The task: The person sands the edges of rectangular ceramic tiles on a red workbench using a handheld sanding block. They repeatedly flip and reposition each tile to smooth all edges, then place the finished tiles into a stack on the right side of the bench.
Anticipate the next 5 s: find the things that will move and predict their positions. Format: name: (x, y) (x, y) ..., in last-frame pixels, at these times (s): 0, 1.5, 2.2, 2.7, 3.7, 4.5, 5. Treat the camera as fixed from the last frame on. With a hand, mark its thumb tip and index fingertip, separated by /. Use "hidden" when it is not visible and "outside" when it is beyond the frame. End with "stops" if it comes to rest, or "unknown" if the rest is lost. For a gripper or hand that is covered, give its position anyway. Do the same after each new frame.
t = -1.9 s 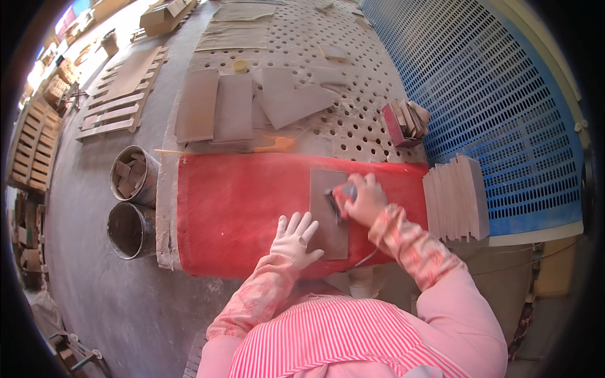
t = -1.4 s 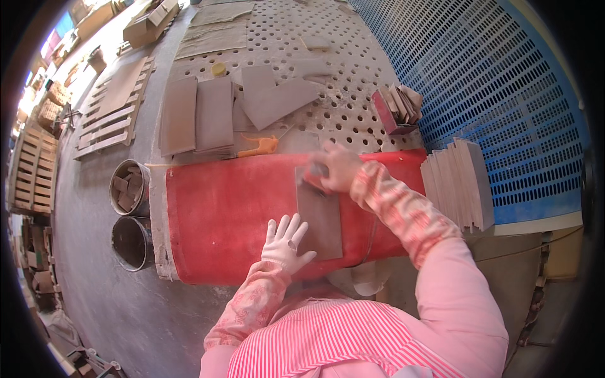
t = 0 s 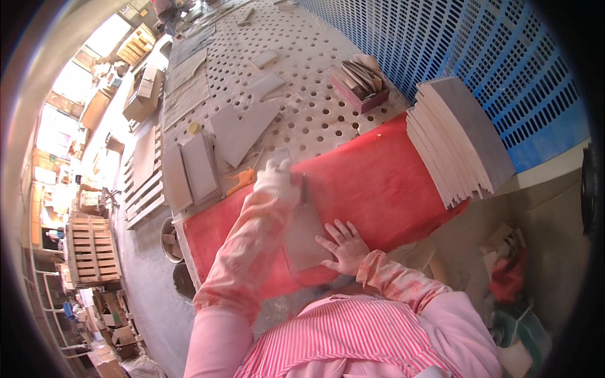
red and grey handheld sander: (293, 184) (295, 179) (278, 180) (290, 242) (260, 191) (280, 217) (277, 206)
grey rectangular tile: (302, 227) (296, 228) (294, 224) (291, 218) (306, 220) (301, 219) (297, 220)
left hand: (295, 190)/(289, 166) (293, 180)/(288, 155) (275, 178)/(269, 158) (287, 231)/(271, 220) (315, 259)/(297, 244) (313, 260)/(301, 239) (311, 256)/(297, 244)
right hand: (323, 264)/(318, 237) (321, 264)/(316, 246) (324, 263)/(319, 246) (293, 256)/(289, 234) (260, 190)/(252, 175) (285, 218)/(273, 204) (277, 207)/(268, 190)

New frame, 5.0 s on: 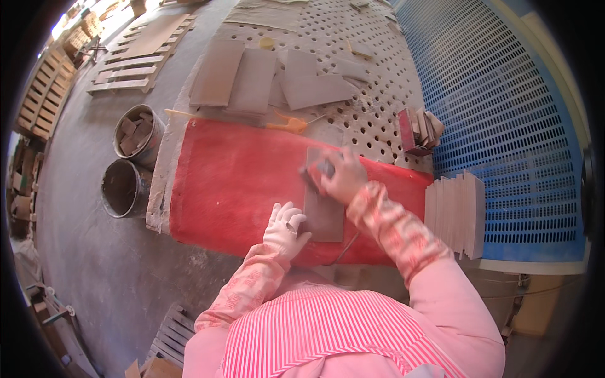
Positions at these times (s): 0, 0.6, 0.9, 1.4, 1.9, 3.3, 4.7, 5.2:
red and grey handheld sander: (319, 173) (328, 135) (322, 213) (304, 178) (293, 218) (338, 198) (318, 240) (311, 139)
left hand: (307, 235)/(304, 217) (303, 235)/(307, 216) (299, 232)/(297, 217) (309, 197)/(304, 178) (279, 188)/(284, 173) (306, 182)/(315, 152) (312, 253)/(315, 225) (317, 162)/(311, 147)
right hand: (318, 173)/(322, 154) (331, 132)/(333, 112) (327, 220)/(325, 200) (302, 193)/(297, 171) (302, 229)/(285, 215) (341, 215)/(336, 197) (312, 252)/(308, 227) (305, 145)/(305, 125)

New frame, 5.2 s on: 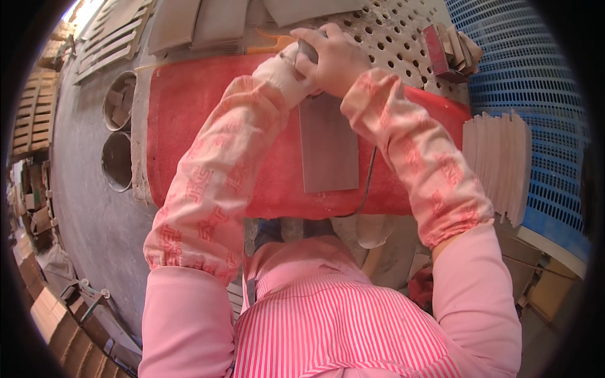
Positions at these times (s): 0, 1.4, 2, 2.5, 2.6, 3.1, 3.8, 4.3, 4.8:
red and grey handheld sander: (308, 57) (336, 167) (282, 139) (320, 178) (306, 154) (299, 94) (410, 162) (403, 151) (361, 161)
grey rectangular tile: (329, 135) (329, 135) (329, 135) (329, 135) (329, 135) (329, 135) (322, 115) (270, 162) (318, 141)
left hand: (320, 86)/(311, 68) (308, 196)/(313, 180) (261, 167)/(255, 155) (297, 195)/(294, 193) (285, 194)/(280, 193) (260, 194)/(256, 191) (359, 159)/(339, 113) (273, 204)/(278, 162) (307, 190)/(300, 158)
right hand: (298, 66)/(296, 40) (343, 173)/(343, 142) (291, 149)/(274, 122) (330, 190)/(314, 168) (310, 156)/(296, 132) (297, 89)/(290, 65) (417, 166)/(425, 138) (411, 157)/(420, 126) (370, 169)/(373, 132)

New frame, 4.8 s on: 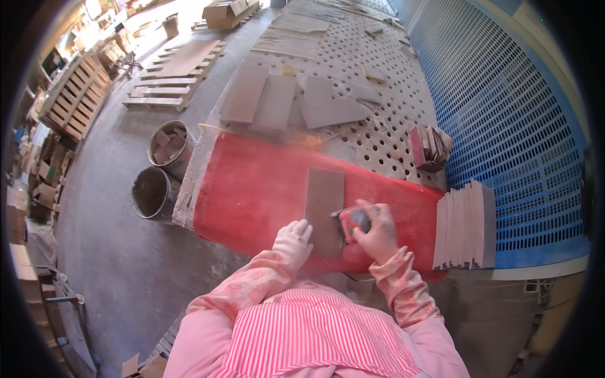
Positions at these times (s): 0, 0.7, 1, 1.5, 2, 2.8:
red and grey handheld sander: (351, 224) (326, 198) (316, 167) (321, 179) (329, 213) (326, 177)
right hand: (357, 231)/(359, 204) (330, 198)/(327, 177) (321, 166)/(320, 146) (326, 175)/(327, 155) (335, 215)/(338, 194) (330, 182)/(324, 166)

